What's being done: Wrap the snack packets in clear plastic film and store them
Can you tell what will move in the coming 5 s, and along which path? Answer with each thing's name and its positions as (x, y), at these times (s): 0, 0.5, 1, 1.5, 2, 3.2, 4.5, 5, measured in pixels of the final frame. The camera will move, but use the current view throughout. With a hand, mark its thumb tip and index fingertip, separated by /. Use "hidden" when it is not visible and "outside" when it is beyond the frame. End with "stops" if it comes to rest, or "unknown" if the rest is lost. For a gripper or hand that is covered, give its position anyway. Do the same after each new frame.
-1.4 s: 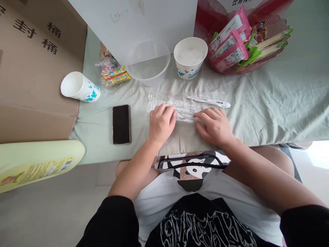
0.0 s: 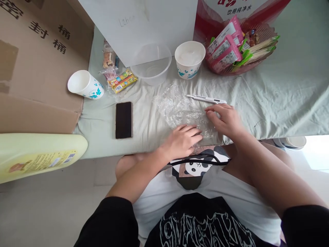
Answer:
clear plastic film: (184, 115) (183, 107) (186, 115) (189, 111) (190, 105) (196, 115) (197, 124) (187, 126)
left hand: (195, 147)/(204, 141) (182, 106)/(184, 113) (177, 106)/(177, 106) (176, 108)/(175, 108) (172, 105)/(172, 106) (187, 121)/(184, 103) (179, 127)/(179, 129) (172, 115)/(179, 116)
right hand: (208, 112)/(203, 113) (200, 121)/(200, 95) (198, 116)/(196, 121) (200, 116)/(198, 119) (202, 114)/(204, 113) (209, 114)/(213, 96) (212, 124)/(209, 107) (201, 125)/(194, 126)

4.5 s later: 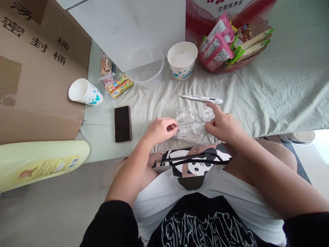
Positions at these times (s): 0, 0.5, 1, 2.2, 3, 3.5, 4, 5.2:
clear plastic film: (193, 124) (184, 127) (182, 130) (182, 112) (182, 102) (177, 108) (172, 39) hidden
left hand: (176, 128)/(176, 131) (169, 117)/(176, 117) (178, 124)/(174, 113) (170, 111)/(167, 110) (161, 101)/(156, 102) (171, 104)/(172, 103) (169, 47)/(169, 45) (180, 71)/(184, 69)
right hand: (209, 123)/(205, 106) (197, 125)/(190, 126) (191, 131)/(189, 123) (192, 106)/(190, 103) (191, 106)/(192, 107) (186, 103)/(179, 105) (196, 89)/(189, 89) (193, 99)/(186, 99)

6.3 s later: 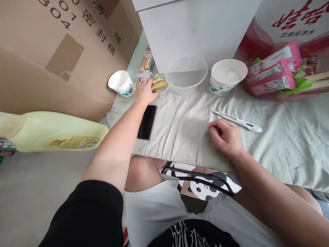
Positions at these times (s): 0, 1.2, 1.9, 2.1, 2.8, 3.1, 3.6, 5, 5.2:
clear plastic film: (157, 86) (213, 123) (189, 108) (189, 105) (198, 111) (199, 111) (181, 102) (197, 118) (196, 118)
yellow snack packets: (158, 84) (212, 124) (188, 108) (188, 105) (196, 111) (196, 111) (179, 103) (200, 125) (202, 125)
white utility knife: (239, 121) (239, 121) (233, 117) (235, 116) (222, 114) (215, 117) (208, 118) (236, 114) (236, 114)
left hand: (161, 91)/(156, 83) (206, 116)/(215, 117) (191, 111)/(185, 100) (192, 112)/(184, 102) (202, 118)/(191, 110) (203, 118)/(193, 109) (185, 106)/(175, 101) (185, 113)/(182, 105) (180, 110)/(175, 104)
right hand: (212, 129)/(208, 130) (214, 119)/(216, 112) (238, 116)/(243, 109) (236, 119)/(237, 118) (225, 123)/(221, 116) (219, 124)/(213, 117) (216, 126)/(208, 120) (220, 128)/(210, 121) (227, 125)/(222, 125)

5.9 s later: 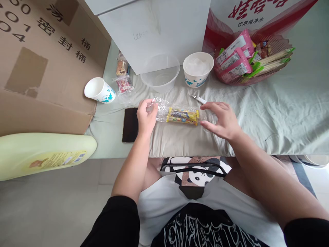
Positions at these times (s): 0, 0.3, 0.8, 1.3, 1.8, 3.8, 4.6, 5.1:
clear plastic film: (175, 113) (175, 116) (177, 125) (173, 128) (178, 131) (188, 122) (180, 118) (181, 118)
yellow snack packets: (183, 116) (184, 117) (183, 117) (183, 117) (183, 117) (256, 45) (262, 48) (262, 48)
left hand: (156, 105)/(155, 104) (149, 108)/(147, 111) (153, 117)/(153, 123) (163, 121)/(150, 110) (163, 120)/(159, 120) (162, 109)/(168, 106) (162, 106)/(159, 105) (162, 102)/(156, 101)
right hand: (200, 119)/(199, 111) (209, 118)/(205, 120) (204, 124)/(197, 123) (195, 121)/(190, 110) (212, 103)/(207, 103) (255, 35)/(264, 31) (195, 126)/(190, 114) (202, 112)/(199, 111)

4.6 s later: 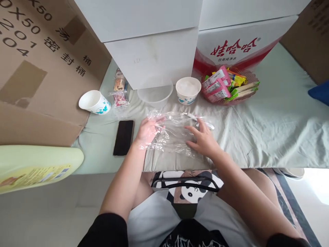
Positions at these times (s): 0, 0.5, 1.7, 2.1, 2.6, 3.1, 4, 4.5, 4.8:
clear plastic film: (174, 133) (175, 133) (187, 134) (185, 137) (185, 137) (180, 134) (182, 131) stops
left hand: (157, 122)/(154, 121) (157, 118)/(152, 116) (178, 171)/(184, 159) (176, 168)/(178, 170) (167, 161)/(174, 157) (151, 139)/(154, 140) (150, 128)/(150, 132) (152, 126)/(153, 130) (153, 123)/(153, 127)
right hand: (187, 141)/(183, 129) (193, 128)/(191, 127) (191, 163)/(191, 166) (188, 175)/(181, 163) (203, 149)/(198, 148) (210, 141)/(211, 139) (214, 128)/(219, 130) (214, 126)/(220, 118) (217, 127)/(221, 117)

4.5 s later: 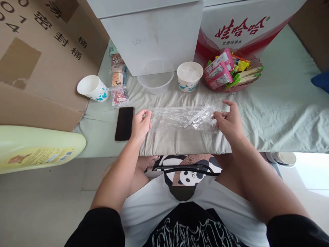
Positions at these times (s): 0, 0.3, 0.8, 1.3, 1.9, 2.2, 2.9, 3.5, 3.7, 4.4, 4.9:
clear plastic film: (182, 118) (183, 116) (183, 117) (179, 116) (184, 123) (181, 120) (179, 121) (180, 117) (182, 118) (181, 119) (173, 116)
left hand: (152, 111)/(152, 116) (152, 108)/(153, 113) (150, 110)/(152, 112) (159, 111)/(159, 108) (163, 116)/(171, 112) (175, 121)/(173, 117) (194, 145)/(197, 136) (176, 124)/(178, 130) (173, 118)/(173, 123) (166, 118)/(164, 121) (158, 112)/(157, 115)
right hand: (213, 111)/(220, 103) (216, 112)/(220, 103) (214, 112)/(217, 102) (196, 125)/(192, 117) (205, 117)/(205, 107) (201, 122)/(202, 111) (205, 120)/(201, 113) (195, 128)/(195, 124) (197, 122)/(199, 120) (197, 119)/(201, 109) (189, 120)/(188, 113)

